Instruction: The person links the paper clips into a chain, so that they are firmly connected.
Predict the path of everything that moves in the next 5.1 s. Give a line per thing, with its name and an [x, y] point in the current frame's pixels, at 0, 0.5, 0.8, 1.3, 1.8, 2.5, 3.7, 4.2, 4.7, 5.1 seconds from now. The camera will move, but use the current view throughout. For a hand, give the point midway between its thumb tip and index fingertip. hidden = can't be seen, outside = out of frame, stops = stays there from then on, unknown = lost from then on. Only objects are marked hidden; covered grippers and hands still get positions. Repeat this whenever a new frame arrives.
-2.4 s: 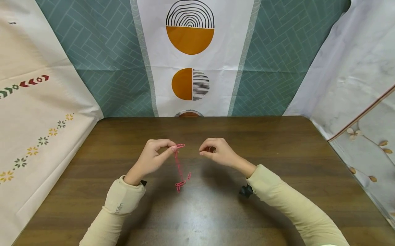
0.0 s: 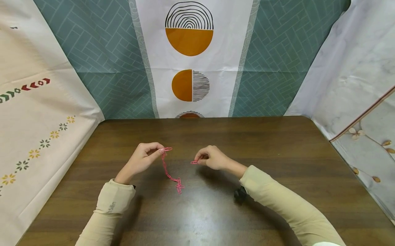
pink paper clip chain: [167, 172] [174, 173] [176, 174] [179, 173] [180, 173] [180, 174] [188, 172] [186, 169] [173, 164] [168, 164]
single pink paper clip: [194, 163] [194, 155] [193, 151] [189, 149] [188, 148] [189, 149] [190, 148] [182, 143] hidden hidden
left hand: [162, 154] [170, 156] [175, 156] [180, 154] [182, 154] [182, 152] [186, 152] [179, 145] [161, 137] [154, 137]
right hand: [195, 163] [196, 155] [195, 152] [191, 149] [190, 148] [190, 149] [191, 146] [190, 154] [186, 182] [182, 189]

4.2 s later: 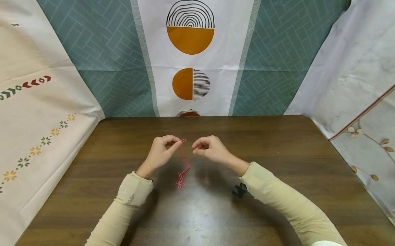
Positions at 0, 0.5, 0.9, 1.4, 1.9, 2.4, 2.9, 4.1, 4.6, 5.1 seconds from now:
pink paper clip chain: [187, 167] [174, 162] [169, 162] [167, 162] [166, 164] [167, 163] [173, 163] [182, 167] [186, 170] [191, 171]
left hand: [179, 143] [162, 135] [154, 135] [150, 137] [148, 137] [149, 138] [151, 138] [163, 145] [167, 146] [178, 153]
right hand: [191, 152] [187, 180] [182, 186] [180, 186] [183, 188] [186, 186] [191, 169] [198, 160] [201, 156] [204, 155]

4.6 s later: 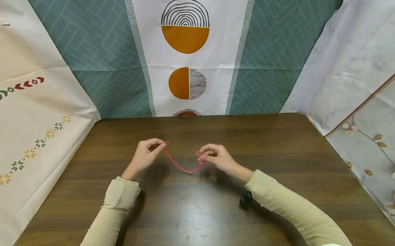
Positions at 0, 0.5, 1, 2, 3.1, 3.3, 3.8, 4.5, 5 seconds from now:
pink paper clip chain: [183, 169] [188, 171] [193, 172] [194, 167] [195, 162] [197, 162] [197, 162] [200, 162] [200, 168]
left hand: [164, 146] [175, 152] [182, 153] [184, 153] [191, 153] [192, 154] [192, 154] [191, 154] [191, 157]
right hand: [198, 156] [201, 154] [202, 152] [205, 145] [200, 147] [200, 147] [200, 149] [203, 152] [203, 157]

